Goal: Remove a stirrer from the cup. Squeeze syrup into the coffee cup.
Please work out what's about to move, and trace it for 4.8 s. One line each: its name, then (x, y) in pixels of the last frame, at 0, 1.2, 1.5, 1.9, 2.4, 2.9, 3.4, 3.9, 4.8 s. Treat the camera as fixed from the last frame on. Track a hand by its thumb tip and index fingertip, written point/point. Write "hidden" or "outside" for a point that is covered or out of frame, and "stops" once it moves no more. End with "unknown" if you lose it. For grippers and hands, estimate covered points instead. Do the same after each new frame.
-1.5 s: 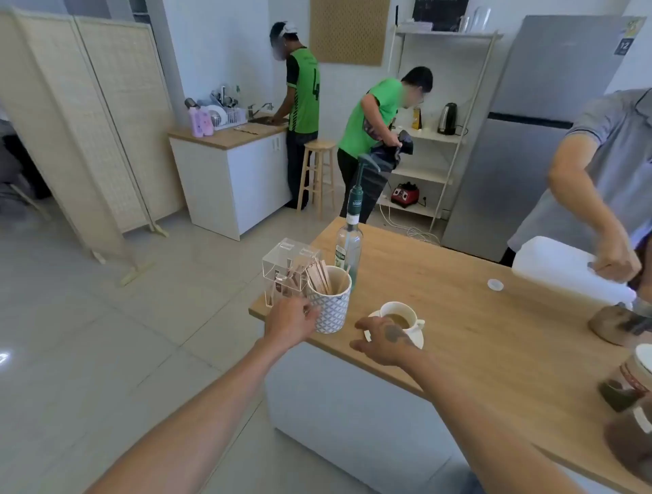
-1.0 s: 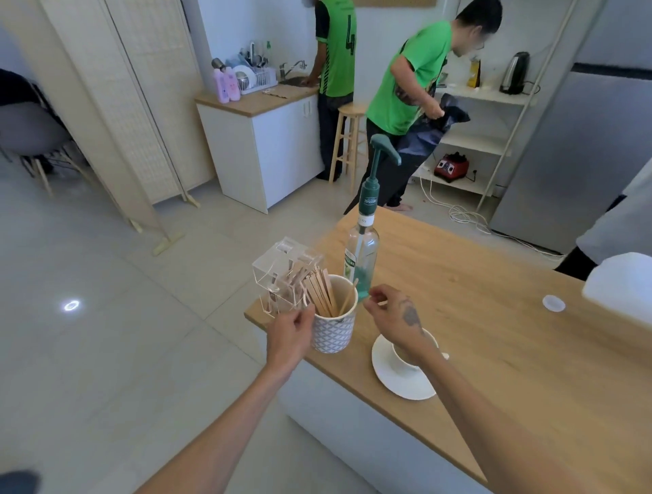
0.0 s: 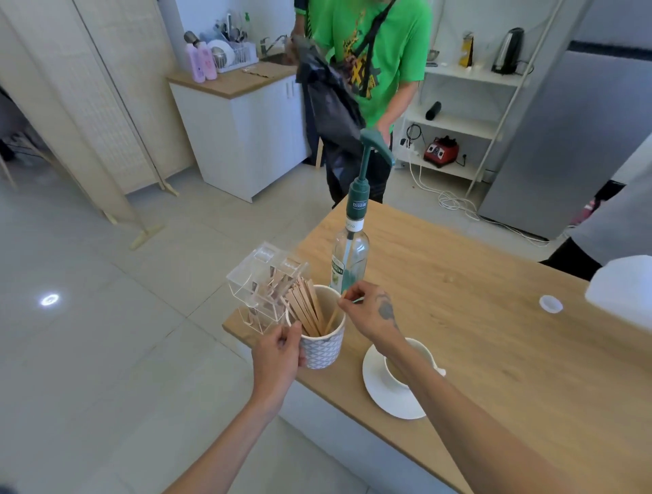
wooden stirrer: (333, 317) (458, 425) (454, 406) (448, 392) (445, 383) (443, 382) (440, 370) stops
white coffee cup: (409, 367) (409, 367) (409, 367) (409, 367) (409, 367) (409, 367) (411, 368) (411, 367) (398, 244)
left hand: (294, 323)/(296, 348) (369, 367)/(365, 357) (379, 376)/(377, 350) (380, 374)/(382, 343) (378, 372)/(380, 340) (380, 373)/(382, 340) (392, 394)/(390, 342) (410, 400)/(410, 347) (387, 268)/(390, 225)
right hand: (341, 300)/(345, 301) (485, 386)/(493, 376) (468, 375)/(470, 366) (454, 367)/(456, 358) (448, 363)/(449, 354) (442, 362)/(447, 354) (454, 381)/(446, 383) (443, 377)/(436, 388) (437, 243)/(426, 267)

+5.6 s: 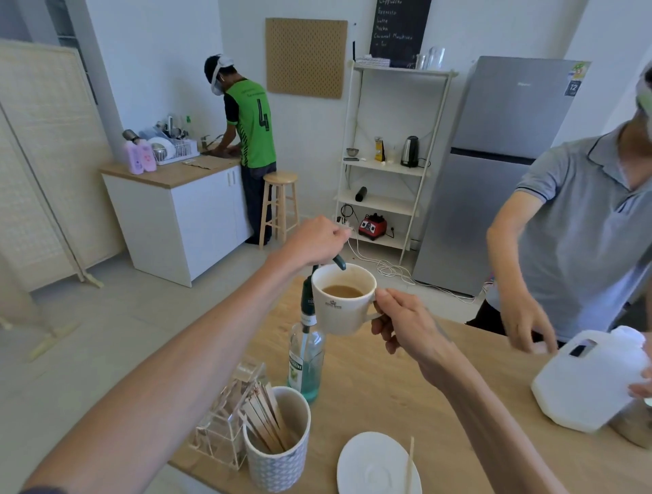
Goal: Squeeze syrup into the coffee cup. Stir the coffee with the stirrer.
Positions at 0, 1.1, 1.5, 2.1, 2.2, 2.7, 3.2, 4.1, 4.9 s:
white coffee cup: (343, 298) (342, 300) (343, 308) (354, 337) (358, 349) (390, 425) (391, 459) (383, 467) (383, 468)
left hand: (346, 231)/(334, 252) (330, 248)/(323, 258) (346, 231)/(339, 249) (299, 290)/(325, 302) (313, 314)/(339, 325) (362, 389)/(373, 422) (375, 425)/(385, 444) (371, 439)/(379, 454) outside/(383, 439)
right hand: (379, 288)/(369, 314) (377, 292)/(369, 317) (378, 300)/(370, 326) (391, 333)/(387, 362) (395, 348)/(392, 376) (427, 437)/(422, 458) (423, 472)/(416, 489) (414, 477)/(407, 486) (418, 450)/(422, 460)

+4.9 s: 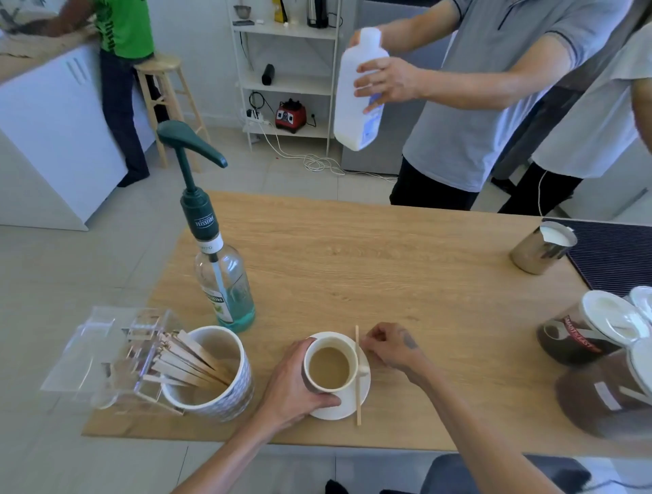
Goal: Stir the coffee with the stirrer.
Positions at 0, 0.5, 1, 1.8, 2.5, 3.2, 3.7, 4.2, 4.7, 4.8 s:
wooden stirrer: (358, 375) (365, 376) (397, 337) (362, 370) (364, 389) (366, 372) (348, 378) (354, 389) (365, 378) (360, 370)
right hand: (362, 337)/(367, 344) (355, 334)/(364, 339) (433, 303)/(430, 303) (372, 364)/(370, 362) (380, 380)/(375, 380) (368, 359)/(366, 359) (357, 363)/(358, 363) (371, 370)/(369, 372) (386, 358)/(382, 360) (373, 358)/(370, 358)

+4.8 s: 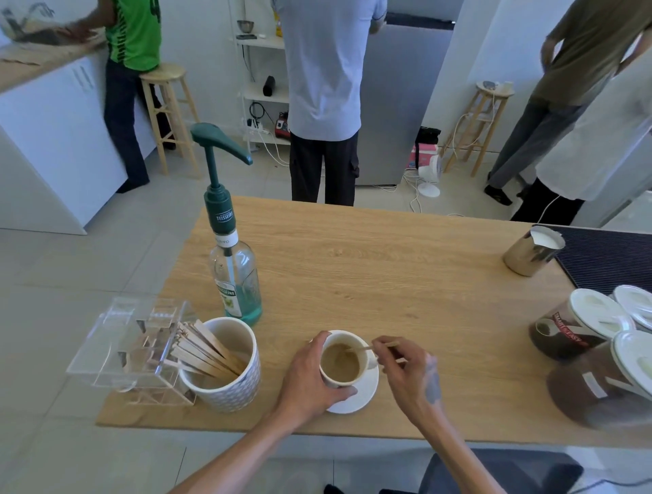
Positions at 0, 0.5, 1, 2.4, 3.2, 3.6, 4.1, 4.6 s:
wooden stirrer: (371, 347) (359, 357) (374, 355) (373, 354) (369, 344) (363, 348) (365, 360) (375, 345)
right hand: (377, 348)/(374, 348) (367, 355)/(365, 355) (389, 346)/(384, 349) (388, 344)/(384, 347) (375, 342)/(371, 342) (371, 347)/(367, 350) (377, 356)/(371, 358) (389, 342)/(382, 343)

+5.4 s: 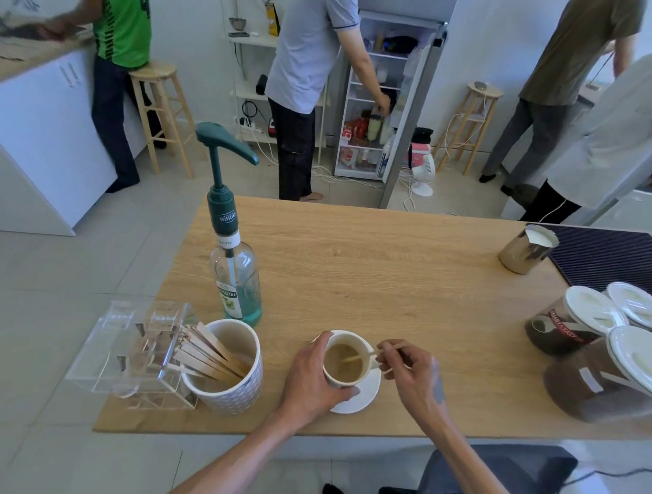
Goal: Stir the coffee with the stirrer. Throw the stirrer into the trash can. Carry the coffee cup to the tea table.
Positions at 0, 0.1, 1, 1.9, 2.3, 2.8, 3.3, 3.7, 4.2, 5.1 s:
wooden stirrer: (369, 354) (368, 360) (386, 351) (402, 359) (424, 368) (562, 453) outside outside hidden hidden
left hand: (361, 392)/(338, 336) (361, 391)/(338, 335) (362, 391)/(338, 335) (362, 391)/(337, 336) (363, 397)/(329, 334) (446, 408)/(433, 376) (493, 473)/(488, 432) (488, 475)/(483, 428) (500, 458)/(487, 428) (304, 350)/(303, 343)
right hand: (385, 348)/(379, 352) (383, 353)/(377, 358) (419, 331)/(412, 349) (431, 351)/(422, 353) (456, 367)/(458, 364) (625, 472)/(620, 482) outside outside outside (397, 380)/(396, 370)

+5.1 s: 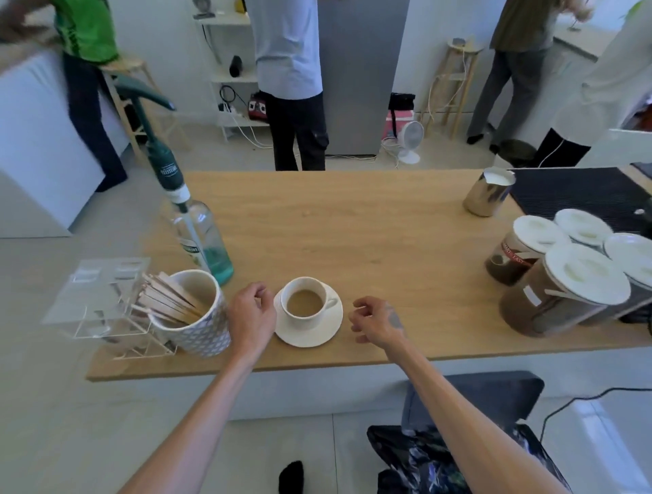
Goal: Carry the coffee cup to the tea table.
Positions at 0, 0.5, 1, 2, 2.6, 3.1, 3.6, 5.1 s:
white coffee cup: (305, 301) (306, 304) (307, 304) (391, 330) outside outside hidden hidden
white saucer: (308, 319) (305, 320) (306, 319) (385, 347) outside outside hidden hidden
left hand: (265, 293)/(267, 289) (278, 312)/(275, 304) (282, 317)/(278, 306) (356, 335)/(363, 317) outside/(570, 476) outside unknown
right hand: (353, 313)/(354, 307) (335, 317)/(338, 310) (336, 320)/(339, 311) (415, 359)/(423, 341) outside outside unknown

